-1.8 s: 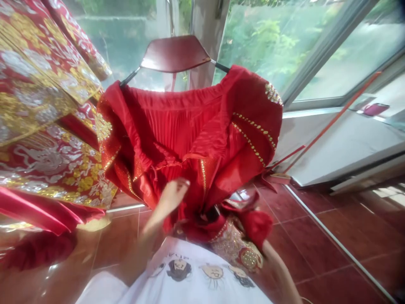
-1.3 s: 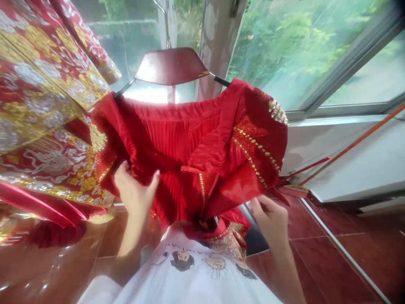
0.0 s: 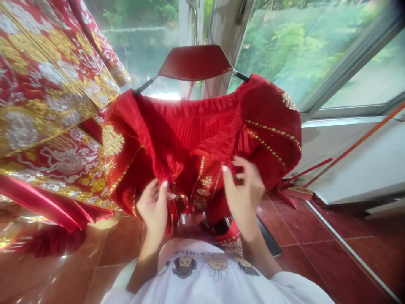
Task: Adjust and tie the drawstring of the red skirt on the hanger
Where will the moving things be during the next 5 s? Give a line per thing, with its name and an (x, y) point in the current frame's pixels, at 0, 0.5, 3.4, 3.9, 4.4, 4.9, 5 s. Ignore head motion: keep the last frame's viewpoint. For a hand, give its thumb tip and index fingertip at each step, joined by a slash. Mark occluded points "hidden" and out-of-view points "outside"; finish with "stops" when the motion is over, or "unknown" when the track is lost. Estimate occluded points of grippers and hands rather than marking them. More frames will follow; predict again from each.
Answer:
red pleated skirt with drawstring: (199, 156) (200, 148) (213, 149) (214, 148) (215, 146) stops
left hand: (166, 182)/(161, 180) (184, 197)/(185, 207) (197, 184)/(195, 192) (190, 159)/(189, 173) (188, 184)/(194, 193) (180, 183)/(177, 171) (187, 182)/(192, 176)
right hand: (226, 169)/(230, 169) (185, 168)/(182, 168) (197, 189)/(192, 186) (198, 167)/(202, 177) (195, 168)/(194, 178) (190, 173)/(190, 177) (189, 174)/(188, 179)

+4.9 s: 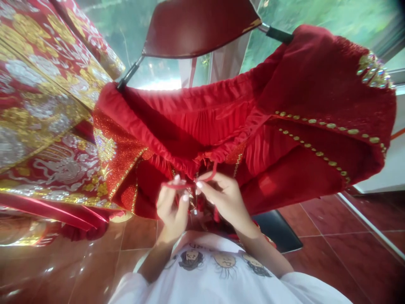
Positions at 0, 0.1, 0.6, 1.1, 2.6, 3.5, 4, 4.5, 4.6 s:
red pleated skirt with drawstring: (228, 144) (227, 144) (228, 148) (228, 149) (214, 173) (200, 161) (203, 155) (202, 159) (206, 157)
red-brown hanger with metal hook: (200, 27) (200, 27) (200, 27) (200, 27) (200, 27) (189, 22) (195, 18) (189, 22) (191, 12)
left hand: (185, 193)/(181, 179) (193, 193)/(198, 188) (195, 177)/(199, 175) (198, 178)/(195, 177) (117, 164)/(123, 169) (83, 58)/(98, 79) (108, 45)/(111, 70) (114, 62)/(113, 59) (104, 64)/(111, 58)
right hand: (197, 181)/(196, 185) (195, 183)/(195, 188) (202, 186)/(194, 191) (205, 185)/(199, 186) (264, 165)/(266, 152) (290, 56)/(276, 62) (306, 20)/(335, 42) (300, 31)/(298, 63) (328, 18)/(313, 26)

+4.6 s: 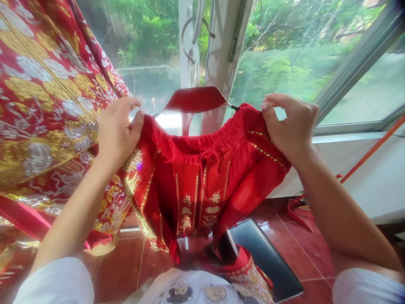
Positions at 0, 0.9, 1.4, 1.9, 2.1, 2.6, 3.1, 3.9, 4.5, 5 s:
red pleated skirt with drawstring: (202, 177) (206, 180) (205, 187) (201, 180) (204, 180) (205, 180) (208, 179) (207, 181) (208, 176) (210, 175)
left hand: (145, 116)/(146, 111) (199, 163)/(194, 162) (201, 170)/(192, 177) (165, 138)/(151, 140) (157, 149)/(156, 153) (188, 116)/(185, 116) (206, 143)/(204, 150) (200, 155)/(201, 154) (196, 141)/(192, 138) (187, 150)/(185, 146)
right hand: (265, 106)/(261, 107) (208, 160)/(205, 167) (212, 167)/(211, 172) (244, 139)/(250, 151) (243, 130)/(243, 145) (224, 149)/(221, 151) (211, 141)/(198, 144) (213, 150)/(212, 156) (225, 138)/(228, 142) (227, 145)/(233, 142)

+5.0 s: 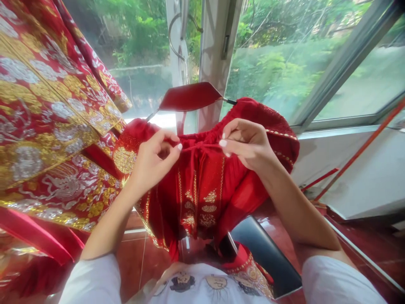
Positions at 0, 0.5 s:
left hand: (179, 148)/(177, 145) (145, 110)/(139, 128)
right hand: (218, 142)/(224, 139) (231, 110)/(255, 117)

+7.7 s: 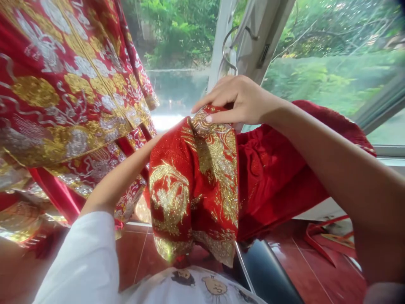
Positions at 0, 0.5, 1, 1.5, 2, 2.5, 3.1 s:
red pleated skirt with drawstring: (272, 173) (272, 173) (272, 173) (272, 173) (272, 173) (260, 184) (256, 183)
red jacket with gold embroidery: (196, 186) (200, 185) (193, 185) (184, 173) (185, 173) (188, 168) (188, 178)
red-brown hanger with metal hook: hidden hidden (259, 94) (241, 100) (236, 100) (240, 99) (248, 97)
right hand: (204, 120)/(227, 114) (208, 119)/(226, 123) (201, 119)/(211, 123) (256, 85)/(254, 106) (228, 131)/(227, 130) (229, 130)/(225, 137) (236, 116)/(234, 126)

